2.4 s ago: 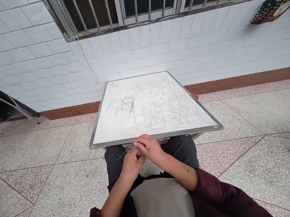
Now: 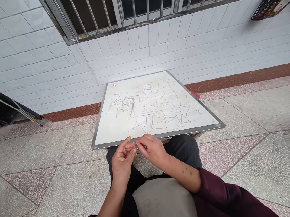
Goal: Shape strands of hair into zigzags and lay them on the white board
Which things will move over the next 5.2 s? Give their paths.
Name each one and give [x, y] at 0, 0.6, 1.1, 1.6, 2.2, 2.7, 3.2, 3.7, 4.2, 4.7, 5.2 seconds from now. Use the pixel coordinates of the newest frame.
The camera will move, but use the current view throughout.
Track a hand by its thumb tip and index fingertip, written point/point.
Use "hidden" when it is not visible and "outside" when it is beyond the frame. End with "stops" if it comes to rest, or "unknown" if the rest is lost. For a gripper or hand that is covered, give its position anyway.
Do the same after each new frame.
thin hair strand: [136, 145] [134, 145] [134, 146] [134, 146] [133, 146] [135, 145] [133, 145] [140, 148] [140, 141] [146, 140] [148, 148]
left hand: [136, 149]/[130, 138] [133, 145]/[128, 137] [133, 145]/[127, 136] [134, 145]/[130, 137] [133, 145]/[130, 137] [133, 142]/[129, 135] [133, 143]/[129, 135] [126, 137]/[121, 129] [111, 124]/[110, 119] [144, 145]/[142, 140] [148, 147]/[145, 143]
right hand: [139, 143]/[138, 146] [137, 146]/[136, 146] [136, 145]/[135, 148] [136, 148]/[135, 152] [136, 147]/[135, 151] [138, 145]/[136, 148] [136, 146]/[134, 148] [149, 141]/[144, 138] [149, 139]/[148, 139] [149, 140]/[149, 141] [149, 149]/[149, 151]

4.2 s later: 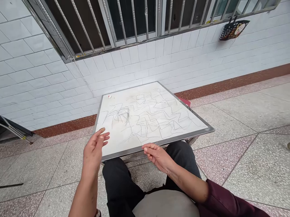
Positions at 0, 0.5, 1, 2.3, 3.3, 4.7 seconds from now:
thin hair strand: [136, 151] [142, 150] [144, 158] [145, 157] [139, 158] [114, 133]
left hand: [106, 135]/[106, 130] [140, 155]/[138, 150] [144, 157]/[141, 153] [146, 164]/[147, 159] [124, 156]/[127, 153] [137, 167]/[139, 168]
right hand: [144, 148]/[143, 148] [144, 149]/[144, 150] [144, 159]/[146, 161] [143, 153]/[141, 151] [145, 155]/[143, 156] [115, 134]/[116, 134]

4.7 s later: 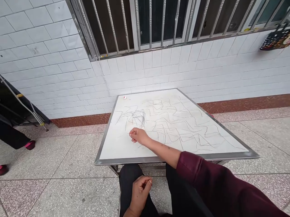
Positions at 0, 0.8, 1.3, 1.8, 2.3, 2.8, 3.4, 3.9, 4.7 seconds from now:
thin hair strand: [129, 134] [121, 140] stops
thin hair strand: hidden hidden hidden [126, 128] [131, 132] [135, 168] [140, 174] [142, 175] [142, 178]
left hand: [151, 180]/[154, 182] [151, 185]/[154, 185] [149, 186]/[153, 186] [150, 185]/[154, 186] [124, 174]/[126, 172] [132, 155]/[130, 150] [136, 161]/[134, 158] [139, 163]/[138, 161] [140, 165]/[138, 163]
right hand: [130, 136]/[130, 135] [120, 136]/[121, 136] [124, 127]/[126, 126] [125, 128]/[127, 126] [133, 138]/[134, 139] [137, 176]/[141, 175] [143, 177]/[141, 181] [145, 178]/[144, 181] [144, 182]/[143, 182]

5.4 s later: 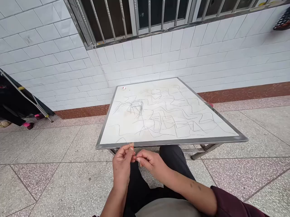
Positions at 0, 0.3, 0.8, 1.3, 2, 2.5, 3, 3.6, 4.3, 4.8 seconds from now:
thin hair strand: [135, 157] [136, 157] [137, 157] [140, 159] [143, 156] [143, 155] [144, 153] [146, 153] [139, 152] [136, 148]
left hand: [134, 147]/[133, 145] [135, 148]/[134, 145] [137, 149]/[135, 145] [139, 155]/[139, 149] [144, 154]/[143, 149] [143, 153]/[143, 150] [142, 151]/[141, 147] [147, 156]/[144, 149] [144, 157]/[144, 151] [151, 160]/[151, 161]
right hand: [137, 159]/[138, 164] [137, 161]/[139, 164] [140, 160]/[137, 161] [141, 162]/[140, 166] [143, 158]/[144, 161] [143, 158]/[144, 156] [145, 153]/[145, 146] [148, 145]/[147, 148] [143, 147]/[142, 141] [141, 145]/[139, 147]

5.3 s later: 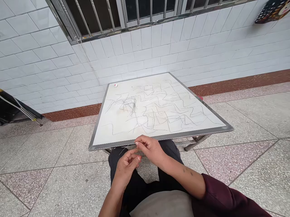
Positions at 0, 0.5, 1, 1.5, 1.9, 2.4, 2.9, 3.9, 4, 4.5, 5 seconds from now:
thin hair strand: [132, 147] [132, 147] [133, 149] [133, 145] [134, 146] [139, 156] [137, 155] [112, 121] stops
left hand: [141, 156]/[140, 150] [128, 153]/[131, 149] [126, 160]/[131, 157] [121, 154]/[116, 144] [126, 153]/[123, 145] [139, 159]/[140, 156] [137, 159]/[137, 155] [112, 123]/[112, 124] [112, 122]/[112, 123] [112, 122]/[112, 122] [110, 131]/[110, 126]
right hand: [137, 144]/[135, 146] [138, 144]/[134, 145] [139, 144]/[136, 146] [143, 141]/[141, 145] [139, 145]/[137, 144] [139, 142]/[138, 143] [137, 142]/[137, 142] [148, 154]/[146, 157] [153, 155]/[151, 157] [156, 154]/[154, 156] [157, 155]/[154, 157]

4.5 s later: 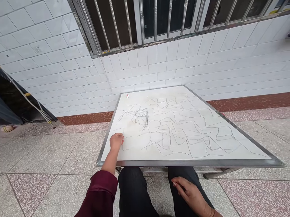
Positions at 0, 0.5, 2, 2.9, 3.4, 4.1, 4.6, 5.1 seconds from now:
thin hair strand: hidden hidden hidden [119, 118] [120, 115] [148, 137] [160, 160] [157, 179]
left hand: [124, 134]/[123, 134] [121, 145]/[122, 139] [114, 150]/[112, 145] [117, 122]/[115, 119] [119, 121]/[116, 118] [142, 146]/[141, 132] [151, 162]/[146, 149] [150, 161]/[148, 157]

